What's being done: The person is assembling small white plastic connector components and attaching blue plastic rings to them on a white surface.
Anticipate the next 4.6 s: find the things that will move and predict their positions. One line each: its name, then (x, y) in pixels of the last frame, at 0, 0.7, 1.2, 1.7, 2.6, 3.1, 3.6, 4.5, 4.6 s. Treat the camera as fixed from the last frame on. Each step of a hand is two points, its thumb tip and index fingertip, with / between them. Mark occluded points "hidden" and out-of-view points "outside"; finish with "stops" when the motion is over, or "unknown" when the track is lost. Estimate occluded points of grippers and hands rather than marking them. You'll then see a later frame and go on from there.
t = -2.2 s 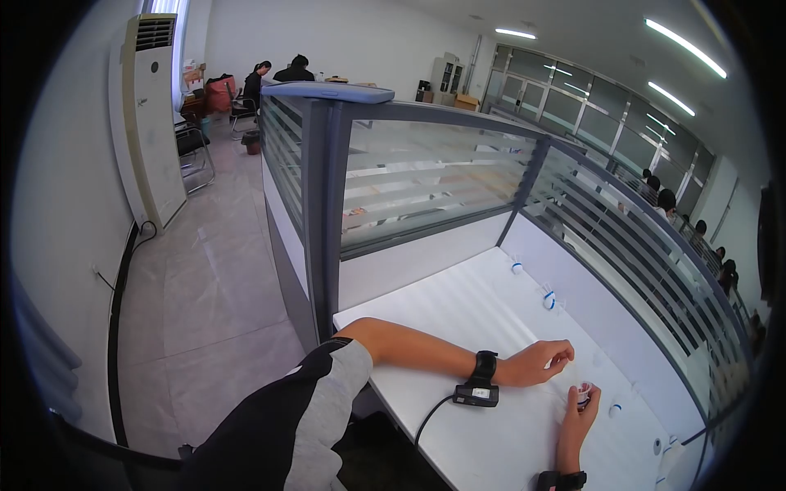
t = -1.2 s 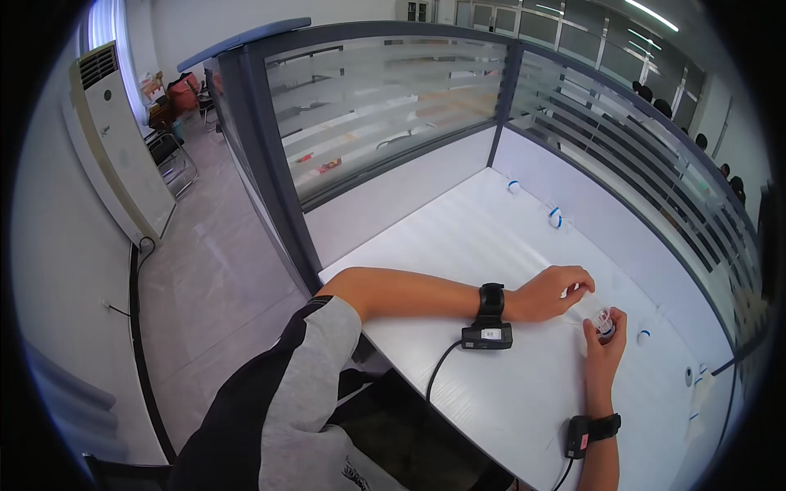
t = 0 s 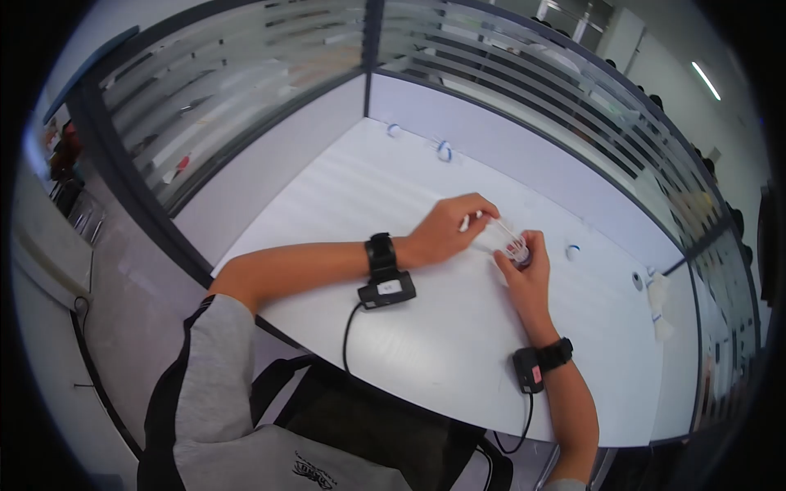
left hand: (486, 219)/(495, 215) (484, 217)/(494, 214) (485, 220)/(495, 218) (484, 222)/(496, 220) (485, 221)/(495, 219) (487, 223)/(498, 219) (489, 223)/(500, 217) (491, 235)/(505, 218) (491, 236)/(505, 219)
right hand: (498, 253)/(517, 243) (504, 253)/(516, 244) (505, 259)/(515, 247) (506, 262)/(511, 248) (498, 264)/(510, 247) (491, 261)/(504, 256) (493, 263)/(505, 258) stops

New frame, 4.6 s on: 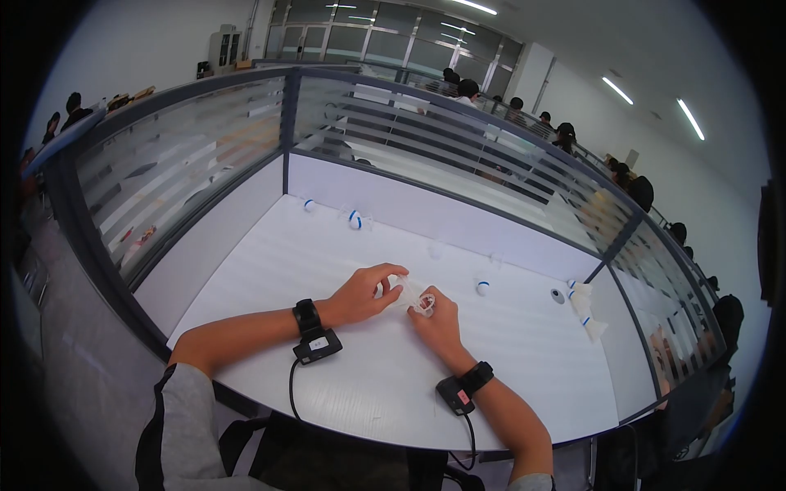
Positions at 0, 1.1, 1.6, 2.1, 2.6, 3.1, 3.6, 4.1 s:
left hand: (398, 290)/(408, 273) (396, 290)/(405, 275) (395, 291)/(406, 278) (397, 289)/(407, 282) (401, 298)/(403, 293) (404, 302)/(403, 294) stops

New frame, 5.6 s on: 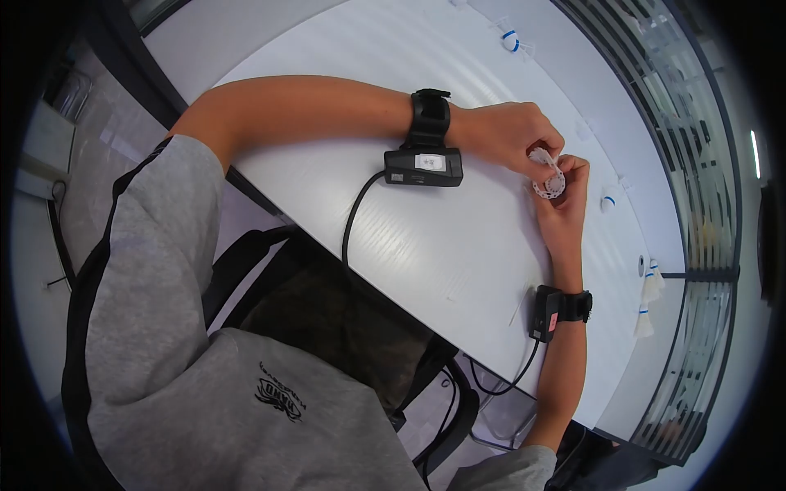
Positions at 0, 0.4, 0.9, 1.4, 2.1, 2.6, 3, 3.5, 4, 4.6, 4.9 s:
partly feathered white shuttlecock with blue band: (548, 178) (552, 172) (554, 171) (548, 165) (549, 165) (550, 172) (548, 174) (545, 171) (554, 123) stops
left hand: (548, 180)/(538, 165) (557, 176)/(555, 163) (556, 175)/(560, 167) (552, 171)/(553, 159) (555, 172)/(554, 159) (556, 175)/(554, 165) (550, 178)/(547, 163) (547, 180)/(545, 165) (559, 130)/(553, 121) (550, 127)/(547, 114) (558, 121)/(552, 117)
right hand: (532, 180)/(555, 164) (537, 177)/(559, 166) (535, 180)/(558, 166) (535, 182)/(559, 164) (535, 180)/(560, 162) (534, 182)/(560, 160) (532, 182)/(559, 160) (532, 185)/(558, 160) (564, 170)/(577, 165) (538, 173)/(540, 169) (543, 173)/(545, 172)

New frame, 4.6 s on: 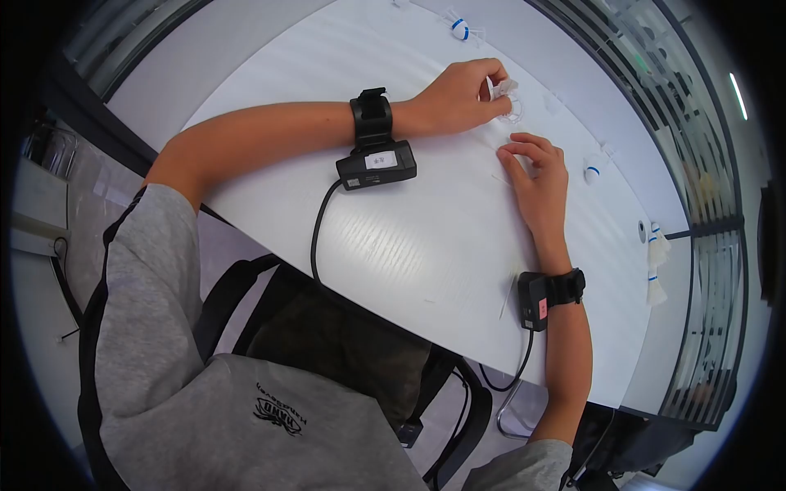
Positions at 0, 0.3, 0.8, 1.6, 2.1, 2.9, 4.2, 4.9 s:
partly feathered white shuttlecock with blue band: (506, 101) (503, 96) (504, 91) (503, 92) (528, 119) (531, 136) (526, 115) (517, 121)
loose white feather: hidden hidden hidden hidden hidden (548, 147) (546, 144) (565, 143)
left hand: (505, 105)/(501, 93) (511, 96)/(505, 94) (514, 100)/(499, 83) (511, 106)/(501, 81) (497, 111)/(508, 102) (511, 136)/(528, 128) (518, 135)/(514, 119) (506, 143)/(515, 113)
right hand: (504, 155)/(506, 150) (510, 154)/(513, 152) (503, 154)/(508, 153) (492, 156)/(496, 149) (505, 155)/(505, 146) (546, 149)/(543, 143) (543, 147)/(541, 143) (555, 138)/(556, 135)

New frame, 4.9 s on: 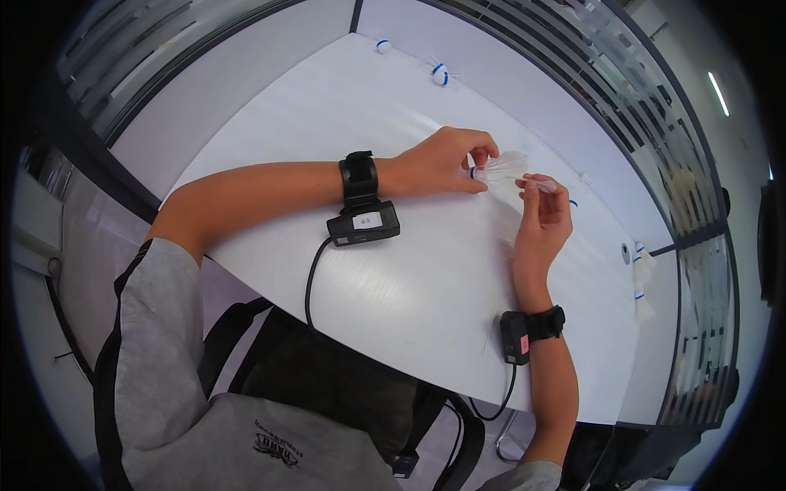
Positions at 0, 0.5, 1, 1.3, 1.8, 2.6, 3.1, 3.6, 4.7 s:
partly feathered white shuttlecock with blue band: (494, 169) (493, 172) (495, 175) (495, 177) (495, 179) (495, 177) (470, 133) (469, 134) (474, 143)
loose white feather: (540, 185) (535, 186) (526, 181) (519, 182) (520, 185) (519, 186) hidden hidden hidden
left hand: (484, 191)/(492, 161) (481, 191)/(492, 164) (479, 194)/(491, 169) (479, 193)/(492, 170) (482, 196)/(494, 169) (480, 193)/(491, 168) (478, 156)/(467, 123) (474, 159)/(464, 122) (476, 166)/(470, 130)
right hand: (531, 182)/(531, 179) (524, 183)/(526, 180) (531, 182)/(531, 179) (528, 184)/(529, 186) (526, 188)/(527, 192) (517, 188)/(518, 189) (503, 196)/(503, 192) (544, 197)/(544, 193) (522, 211)/(527, 208)

